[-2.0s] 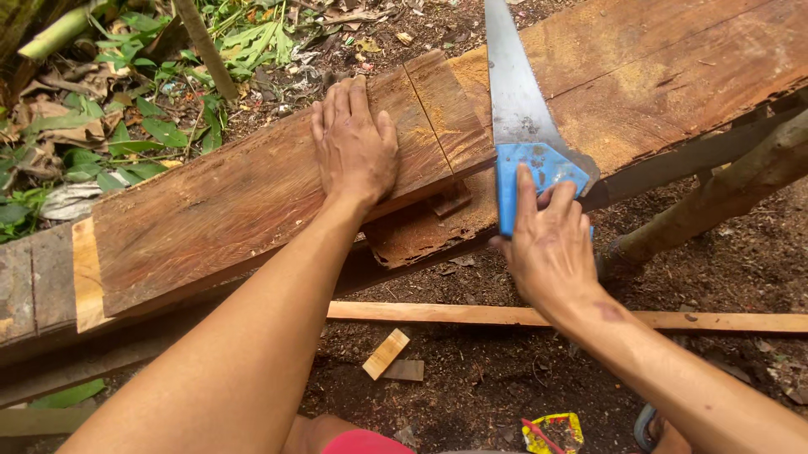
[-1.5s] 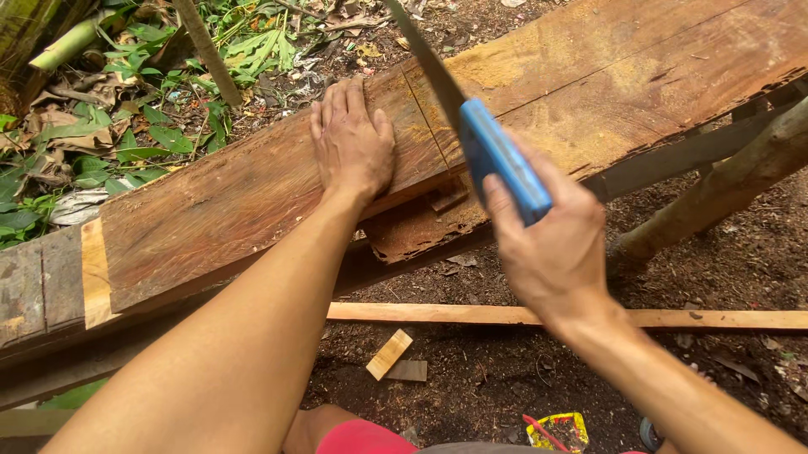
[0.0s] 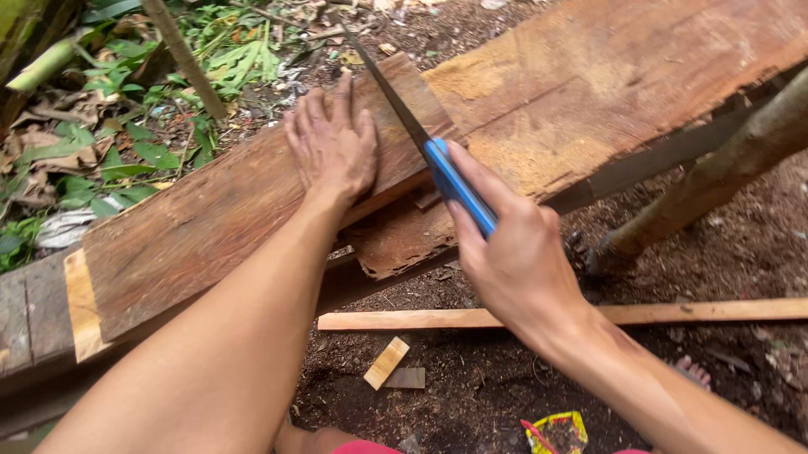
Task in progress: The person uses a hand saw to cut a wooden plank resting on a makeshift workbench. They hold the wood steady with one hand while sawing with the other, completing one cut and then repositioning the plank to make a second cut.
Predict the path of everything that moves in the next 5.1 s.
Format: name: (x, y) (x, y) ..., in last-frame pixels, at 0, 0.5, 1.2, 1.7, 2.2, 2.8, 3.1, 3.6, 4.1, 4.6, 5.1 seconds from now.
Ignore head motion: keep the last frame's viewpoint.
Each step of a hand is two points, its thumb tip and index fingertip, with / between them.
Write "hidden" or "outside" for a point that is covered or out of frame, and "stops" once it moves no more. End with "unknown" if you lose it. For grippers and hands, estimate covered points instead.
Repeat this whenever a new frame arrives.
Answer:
hand saw with blue handle: (432, 151) (455, 154) (431, 124) (441, 145) (488, 214) (518, 236) (515, 229) (461, 159) (531, 230) (450, 145) (505, 171)
short brown plank with notched ends: (259, 208) (260, 202) (254, 198) (262, 211) (263, 201) (265, 199) (259, 199) (271, 203) (272, 197) (261, 213) (258, 213)
left hand: (368, 112)/(345, 74) (372, 101)/(340, 67) (371, 105)/(341, 72) (369, 115)/(341, 81) (368, 108)/(341, 79) (368, 101)/(334, 68) (359, 103)/(329, 72) (374, 108)/(347, 80) (373, 99)/(347, 73) (373, 108)/(343, 79) (366, 103)/(333, 77)
right hand: (457, 216)/(458, 150) (475, 218)/(476, 149) (448, 179)/(446, 115) (465, 201)/(462, 142) (514, 268)/(518, 200) (551, 306)/(559, 241) (545, 295)/(552, 224) (492, 225)/(494, 160) (558, 303)/(568, 232) (480, 206)/(482, 145) (531, 237)/(546, 170)

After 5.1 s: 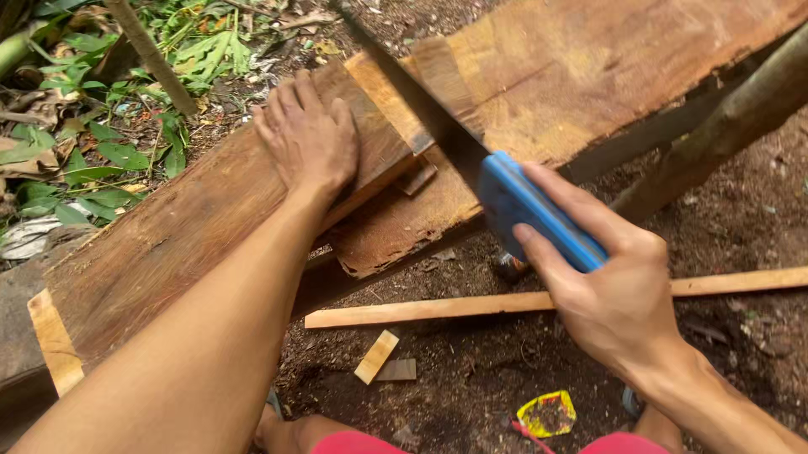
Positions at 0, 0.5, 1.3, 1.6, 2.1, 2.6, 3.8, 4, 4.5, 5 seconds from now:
hand saw with blue handle: (486, 170) (487, 203) (476, 206) (491, 135) (467, 139) (526, 107) (526, 94) stops
short brown plank with notched ends: (234, 221) (245, 217) (247, 209) (245, 212) (250, 212) (265, 224) (271, 208) (272, 203) (268, 206) (247, 198)
brown wooden offcut strip: (448, 82) (448, 82) (448, 82) (452, 99) (459, 76) stops
left hand: (341, 101)/(304, 74) (343, 103)/(303, 74) (342, 109)/(307, 78) (336, 107)/(300, 73) (345, 114)/(299, 73) (337, 172)/(293, 127) (344, 167)/(301, 118) (343, 162)/(299, 115) (350, 166)/(300, 118) (357, 161)/(304, 110)
right hand: (515, 239)/(527, 169) (519, 259)/(528, 194) (507, 258)/(514, 192) (524, 185)/(540, 119) (511, 202)/(506, 144) (505, 185)/(526, 127) (429, 146)/(420, 150) (397, 117)/(381, 83) (414, 115)/(412, 127) (398, 130)/(391, 106)

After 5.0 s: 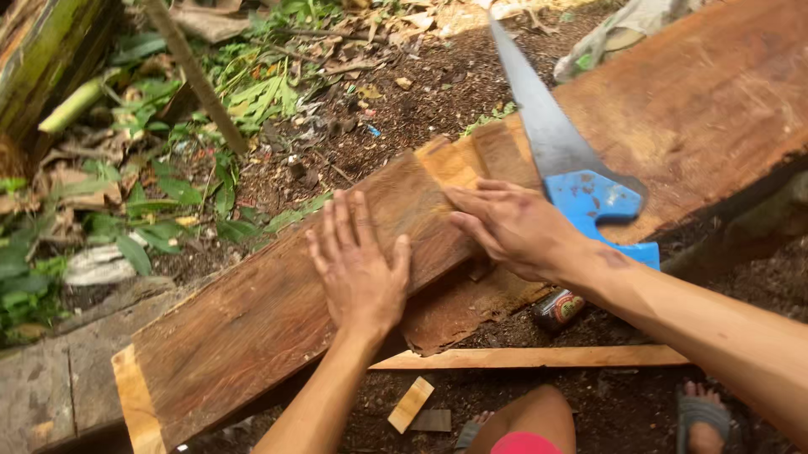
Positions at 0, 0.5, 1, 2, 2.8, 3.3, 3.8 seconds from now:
short brown plank with notched ends: (300, 293) (317, 251) stops
left hand: (404, 239)/(352, 191) (411, 258)/(335, 183) (410, 267)/(327, 195) (405, 277)/(329, 204) stops
right hand: (450, 220)/(440, 188) (456, 198)/(455, 144) (445, 157)/(450, 109) (469, 226)/(475, 178) (461, 226)/(470, 170) stops

